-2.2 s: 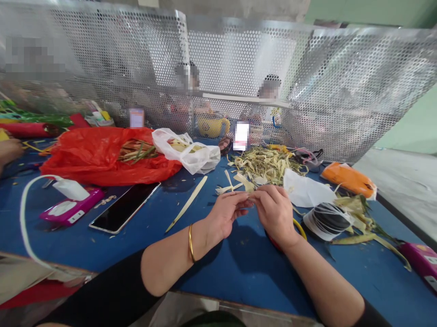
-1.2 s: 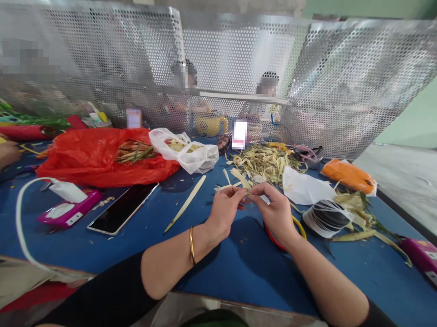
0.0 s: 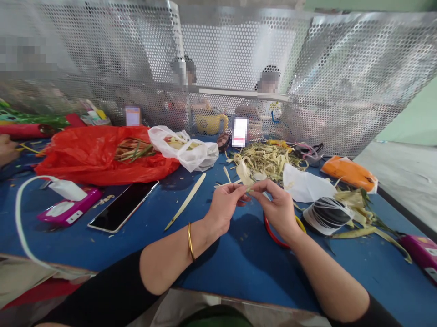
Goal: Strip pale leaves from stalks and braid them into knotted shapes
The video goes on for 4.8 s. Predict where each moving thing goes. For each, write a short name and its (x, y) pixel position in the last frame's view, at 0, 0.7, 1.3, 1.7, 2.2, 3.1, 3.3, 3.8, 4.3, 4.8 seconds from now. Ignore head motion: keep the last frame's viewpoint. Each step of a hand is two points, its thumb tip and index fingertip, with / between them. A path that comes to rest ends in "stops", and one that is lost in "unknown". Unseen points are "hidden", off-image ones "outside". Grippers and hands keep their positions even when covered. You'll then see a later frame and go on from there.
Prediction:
small pale leaf piece: (245, 178) (252, 182) (249, 178) (252, 181) (249, 180) (249, 182) (250, 182) (250, 183) stops

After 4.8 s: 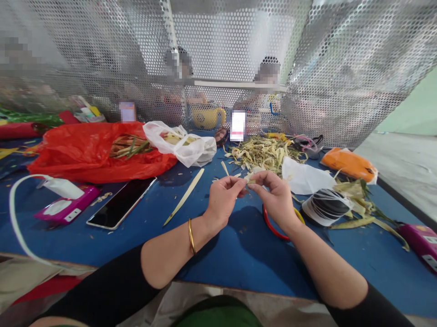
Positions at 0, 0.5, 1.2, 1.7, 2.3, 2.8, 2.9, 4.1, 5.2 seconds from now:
small pale leaf piece: (249, 179) (248, 180) (252, 183) (252, 191) (251, 184) (245, 180) (246, 179) (247, 178) (249, 177)
red and yellow scissors: (279, 222) (279, 222) (279, 222) (279, 222) (279, 222) (279, 222) (273, 206) (277, 215) (277, 216)
left hand: (249, 181)/(248, 185) (248, 181)/(247, 183) (252, 185)/(251, 188) (251, 191)/(250, 194) (252, 183)/(249, 184) (245, 175)/(242, 180) stops
right hand: (251, 184)/(252, 183) (252, 183)/(252, 187) (254, 182)/(256, 180) (252, 189)/(254, 191) (254, 184)/(252, 188) (264, 197)/(266, 189) (273, 208)/(273, 199) (267, 223)/(265, 201) (267, 221)/(264, 202)

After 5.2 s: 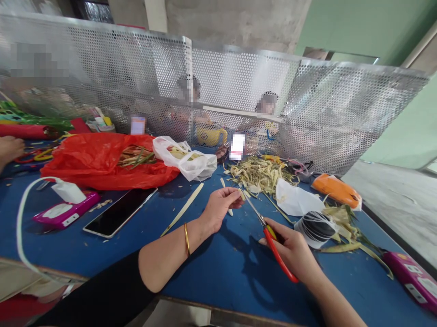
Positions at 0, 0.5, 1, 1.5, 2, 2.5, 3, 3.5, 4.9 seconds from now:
small pale leaf piece: (245, 194) (240, 190) (241, 193) (245, 194) (245, 193) (249, 203) (250, 210) (254, 216) (277, 202)
red and yellow scissors: (270, 233) (268, 233) (266, 231) (268, 231) (272, 226) (261, 230) (267, 237) stops
black and white thread spool: (316, 228) (316, 228) (316, 228) (316, 228) (316, 228) (316, 228) (316, 228) (310, 228) (364, 209)
left hand: (244, 192)/(241, 196) (236, 187)/(235, 188) (240, 193)/(237, 193) (244, 196)/(240, 195) (243, 194)/(240, 194) (250, 203)/(247, 203) (252, 209)/(249, 210) (253, 214)/(253, 215) (279, 202)/(272, 202)
right hand: (260, 238)/(258, 220) (258, 241)/(260, 220) (258, 235)/(257, 218) (258, 235)/(257, 219) (264, 226)/(268, 216) (267, 232)/(260, 223) (252, 209)/(254, 215) (297, 213)/(316, 206) (365, 209)/(348, 186)

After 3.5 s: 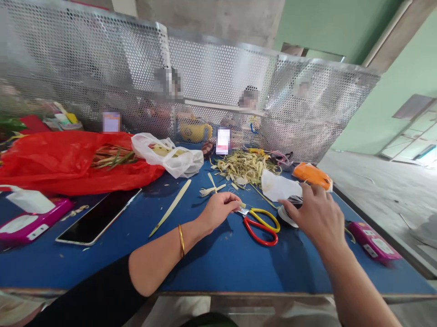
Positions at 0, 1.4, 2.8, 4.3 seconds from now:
small pale leaf piece: (242, 205) (262, 190) (220, 190) (228, 201)
red and yellow scissors: (258, 223) (258, 223) (269, 234) (272, 232)
black and white thread spool: (292, 210) (332, 187) (299, 207) (299, 207)
thin white thread length: hidden hidden (238, 196) (234, 215)
left hand: (241, 203)/(242, 205) (264, 190)/(258, 190) (220, 190)/(218, 191) (227, 198)/(225, 201)
right hand: (280, 198)/(296, 190) (332, 187)/(319, 169) (281, 249)/(266, 220) (273, 232)/(274, 229)

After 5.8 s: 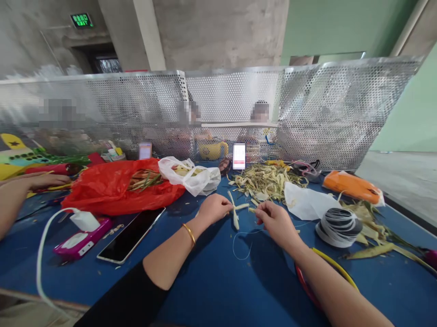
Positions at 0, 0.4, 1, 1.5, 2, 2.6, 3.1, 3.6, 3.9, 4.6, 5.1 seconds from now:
small pale leaf piece: (252, 211) (254, 202) (247, 210) (249, 211) hidden hidden hidden hidden hidden hidden hidden
knotted cross-shaped leaf figure: (235, 210) (243, 201) (243, 214) (247, 216) (244, 213) (248, 220) (249, 222) (245, 214) (247, 216) (250, 220) (252, 210)
left hand: (235, 207)/(232, 214) (238, 202)/(241, 199) (249, 208)/(252, 215) (252, 211)/(255, 216) (248, 211)/(248, 212) (251, 215)/(252, 220) (254, 224)/(253, 224) (247, 211)/(247, 212) (250, 219)/(252, 219) (251, 223)/(250, 227) (257, 215)/(254, 212)
right hand: (255, 210)/(258, 217) (255, 202)/(258, 211) (250, 207)/(255, 213) (250, 207)/(253, 214) (258, 201)/(260, 208) (251, 217)/(254, 221) (250, 218)/(256, 224) (256, 215)/(248, 212) (252, 215)/(250, 219) (249, 217)/(256, 222) (252, 208)/(256, 214)

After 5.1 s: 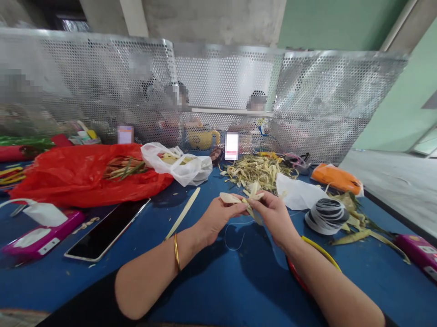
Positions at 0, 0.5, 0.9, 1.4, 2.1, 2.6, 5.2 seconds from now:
knotted cross-shaped leaf figure: (247, 201) (246, 203) (244, 205) (241, 210) (242, 208) (242, 207) (238, 206)
left hand: (252, 206)/(249, 203) (252, 207)/(247, 204) (248, 206)/(244, 203) (247, 210)/(243, 206) (248, 206)/(246, 209) (249, 208)/(246, 211) (245, 211)/(243, 213)
right hand: (247, 199)/(250, 205) (246, 200)/(249, 208) (247, 202)/(247, 195) (244, 211)/(246, 213) (249, 204)/(248, 211) (248, 206)/(249, 213) (247, 211)/(249, 217)

